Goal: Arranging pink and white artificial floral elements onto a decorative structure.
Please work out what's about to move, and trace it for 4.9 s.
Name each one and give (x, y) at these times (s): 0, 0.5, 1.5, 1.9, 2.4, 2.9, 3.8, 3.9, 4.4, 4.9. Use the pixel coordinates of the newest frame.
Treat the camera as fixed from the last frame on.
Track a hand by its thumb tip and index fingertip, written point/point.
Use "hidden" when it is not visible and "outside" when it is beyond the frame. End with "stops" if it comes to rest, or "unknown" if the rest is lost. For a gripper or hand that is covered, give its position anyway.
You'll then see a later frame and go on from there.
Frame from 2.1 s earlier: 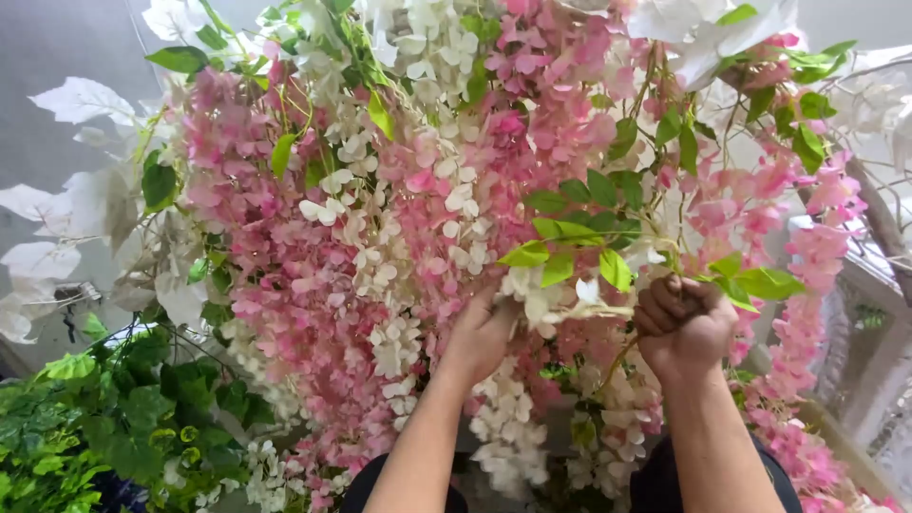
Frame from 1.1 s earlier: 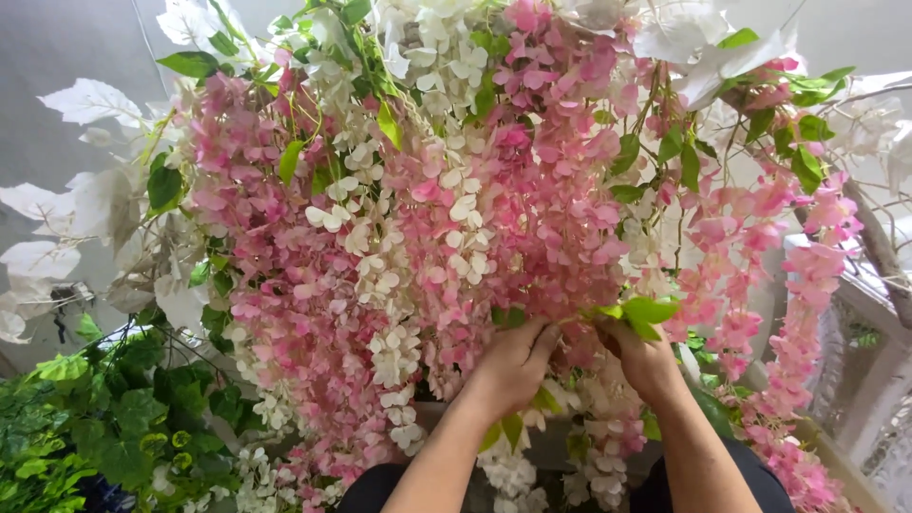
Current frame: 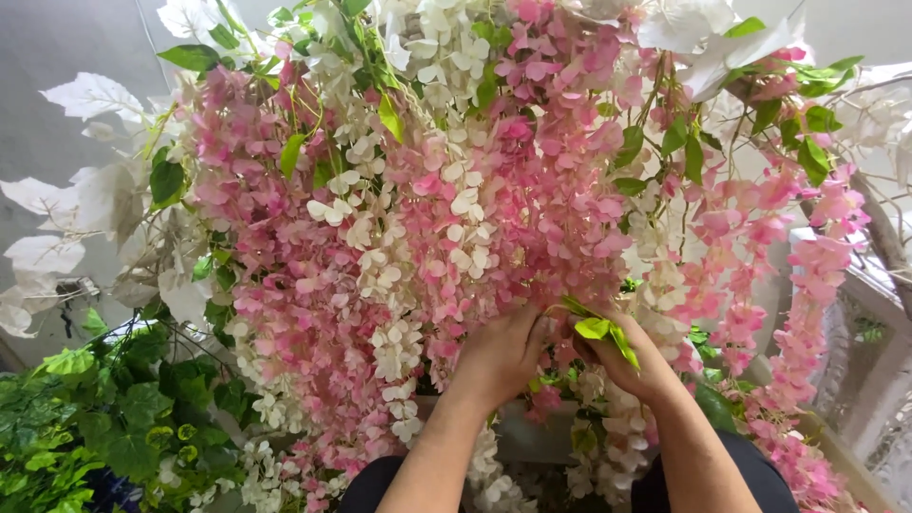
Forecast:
white artificial wisteria sprig with green leaves: (559, 359) (565, 355) (580, 360) (577, 362) (573, 368) (543, 363) (536, 355) (535, 356) (542, 364) (549, 363)
left hand: (545, 321)/(543, 327) (551, 317)/(557, 314) (566, 317)/(571, 300) (563, 315)/(566, 295) (557, 320)/(569, 312) (519, 298)/(530, 299) (474, 289)/(491, 287) (464, 285)/(477, 279) (468, 284)/(479, 281) (458, 281)/(464, 276)
right hand: (568, 326)/(575, 355) (593, 333)/(577, 287) (580, 299)/(592, 338) (576, 294)/(588, 341) (582, 299)/(582, 313) (559, 329)/(563, 298) (575, 321)/(584, 285) (578, 319)/(588, 292) (608, 300)/(605, 283) (684, 276)/(683, 261)

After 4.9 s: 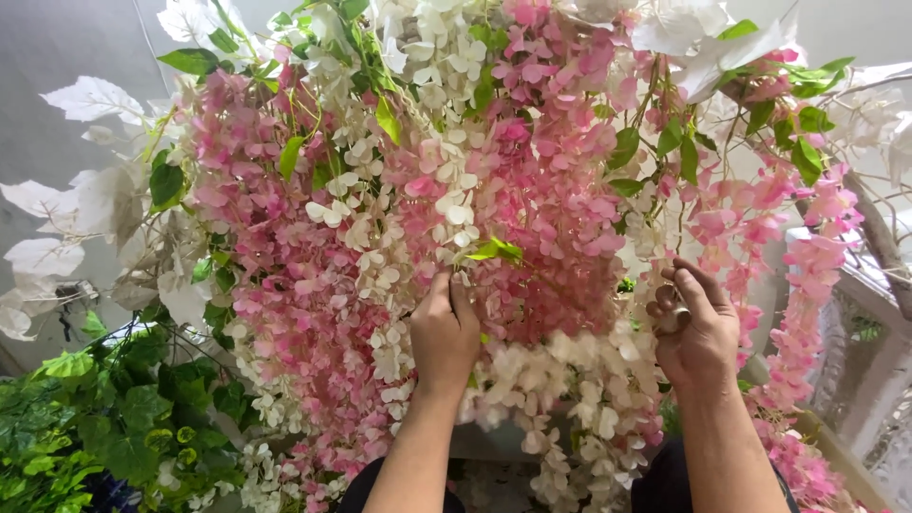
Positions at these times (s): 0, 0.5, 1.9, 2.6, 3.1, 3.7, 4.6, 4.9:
white artificial wisteria sprig with green leaves: (549, 363) (531, 362) (554, 362) (572, 365) (569, 363) (560, 367) (555, 370) (556, 375)
left hand: (458, 282)/(464, 278) (519, 305)/(529, 299) (552, 327)/(559, 323) (555, 340)/(560, 335) (553, 344)/(556, 337) (555, 326)/(561, 326) (537, 308)/(547, 306) (536, 312)/(545, 332)
right hand: (682, 276)/(681, 262) (595, 306)/(589, 295) (569, 312)/(571, 323) (575, 318)/(574, 332) (578, 321)/(575, 327) (567, 316)/(579, 311) (567, 310)/(577, 311) (560, 315)/(566, 317)

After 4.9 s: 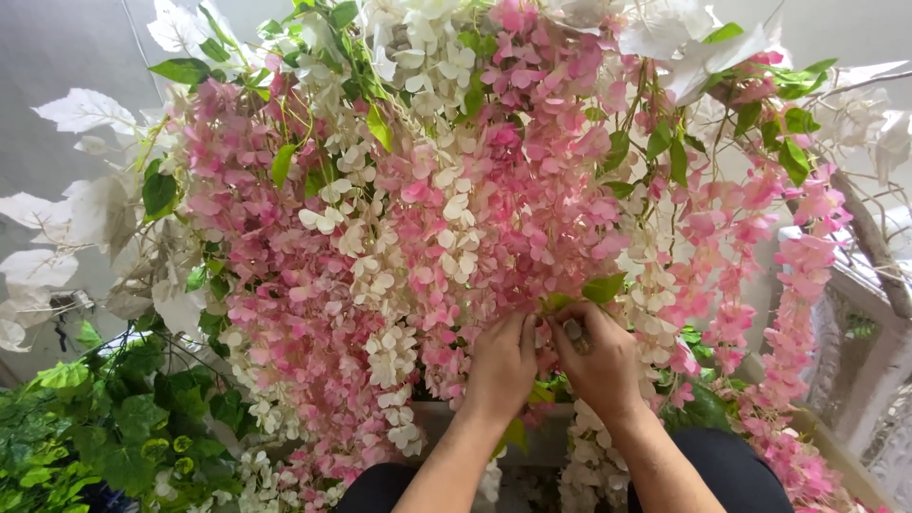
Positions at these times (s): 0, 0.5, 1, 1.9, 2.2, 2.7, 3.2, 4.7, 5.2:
white artificial wisteria sprig with green leaves: (549, 378) (548, 377) (548, 382) (558, 376) (563, 372) (572, 367) (567, 370) (568, 398) (554, 397)
left hand: (528, 315)/(538, 335) (530, 323)/(531, 337) (538, 325)/(531, 332) (546, 321)/(553, 323) (551, 327)/(558, 316) (564, 338)/(569, 333) (552, 354)/(559, 332) (538, 311)/(542, 312) (539, 315)/(537, 313)
right hand: (552, 318)/(559, 320) (560, 327)/(554, 320) (549, 326)/(555, 321) (559, 311)/(574, 310) (563, 310)/(558, 315) (584, 304)/(578, 316) (578, 308)/(577, 306) (568, 341)/(562, 337) (548, 351)/(554, 341)

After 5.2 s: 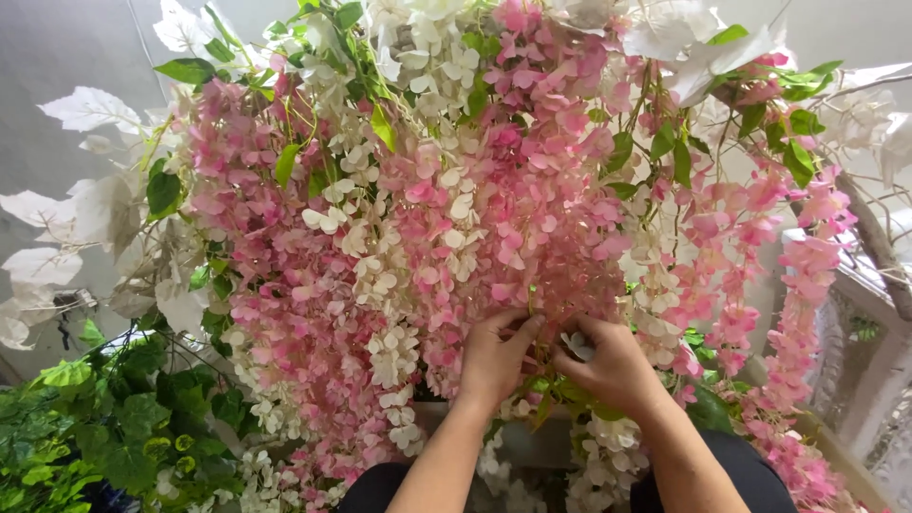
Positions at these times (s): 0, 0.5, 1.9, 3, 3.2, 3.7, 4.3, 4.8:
left hand: (541, 317)/(538, 315) (555, 335)/(560, 314) (550, 336)/(544, 310) (563, 332)/(568, 320) (558, 334)/(560, 319) (562, 332)/(564, 321) (553, 324)/(553, 305) (559, 325)/(563, 305)
right hand: (549, 353)/(556, 342) (551, 336)/(555, 324) (556, 332)/(564, 320) (580, 318)/(587, 324) (573, 311)/(572, 314) (571, 312)/(568, 317) (568, 314)/(566, 324) (585, 312)/(580, 317)

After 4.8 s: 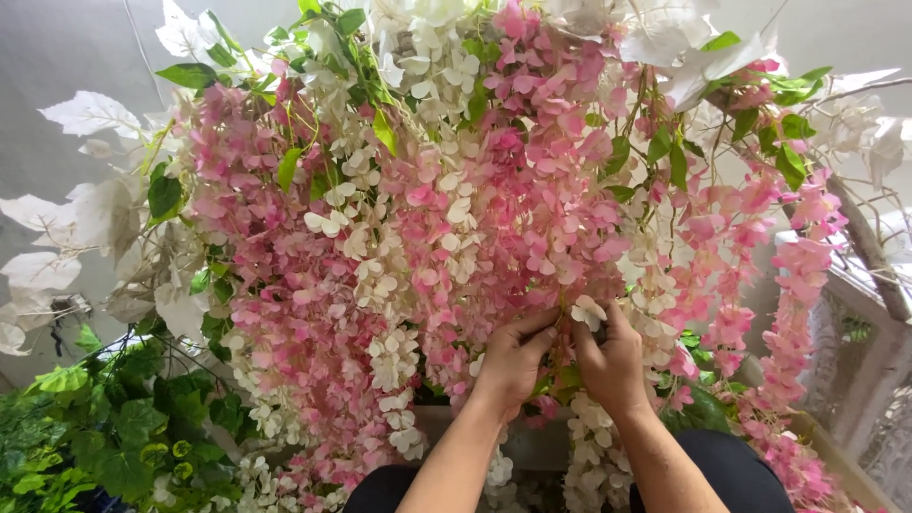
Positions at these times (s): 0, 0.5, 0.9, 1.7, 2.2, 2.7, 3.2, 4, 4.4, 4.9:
white artificial wisteria sprig with green leaves: (567, 392) (576, 404) (577, 419) (540, 397) (528, 394) (509, 395) (520, 392) (519, 396) (533, 395) (576, 404)
left hand: (557, 326)/(561, 306) (554, 338)/(569, 329) (569, 389)/(578, 389) (543, 329)/(562, 340) (515, 311)/(526, 327) (494, 308)/(505, 299) (491, 305)/(511, 306) (469, 314)/(494, 318) (517, 313)/(522, 304) (550, 327)/(570, 326)
right hand: (583, 313)/(578, 318) (566, 327)/(559, 310) (599, 293)/(579, 321) (619, 293)/(613, 310) (557, 325)/(525, 316) (583, 309)/(558, 318) (533, 366)/(512, 350) (517, 371)/(508, 349) (581, 320)/(580, 300) (596, 313)/(587, 295)

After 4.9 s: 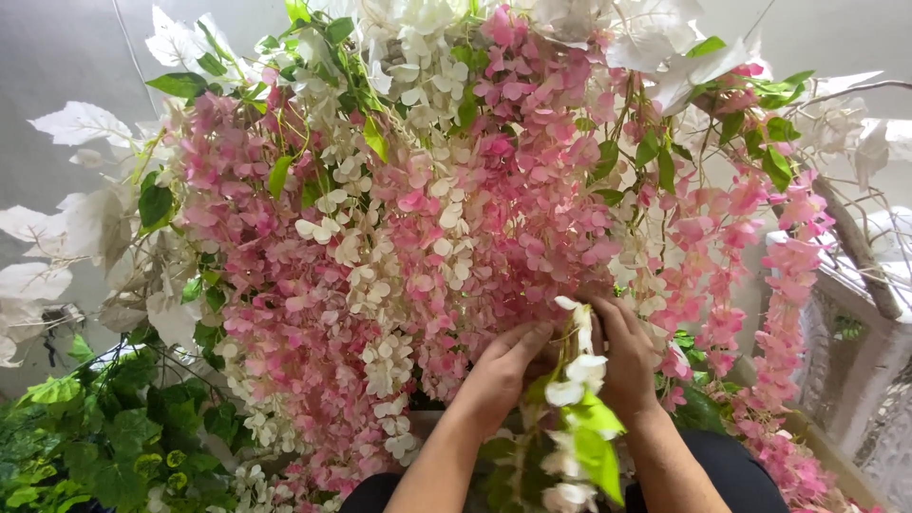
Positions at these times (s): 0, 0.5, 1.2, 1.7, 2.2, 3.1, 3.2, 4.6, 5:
white artificial wisteria sprig with green leaves: (573, 406) (591, 405) (565, 394) (529, 389) (553, 384) (648, 310) (657, 308) (804, 153) (775, 131)
left hand: (546, 329)/(566, 328) (570, 395)/(571, 347) (544, 337)/(569, 349) (499, 314)/(532, 316) (523, 308)/(543, 305) (638, 221)/(664, 229) (648, 217)/(682, 219) (800, 89)/(818, 65) (753, 73)/(778, 51)
right hand: (591, 314)/(582, 297) (600, 319)/(599, 298) (564, 356)/(569, 354) (534, 380)/(531, 354) (573, 318)/(573, 287) (650, 274)/(647, 293) (664, 262)/(656, 272) (861, 21)/(855, 24) (816, 9)/(815, 5)

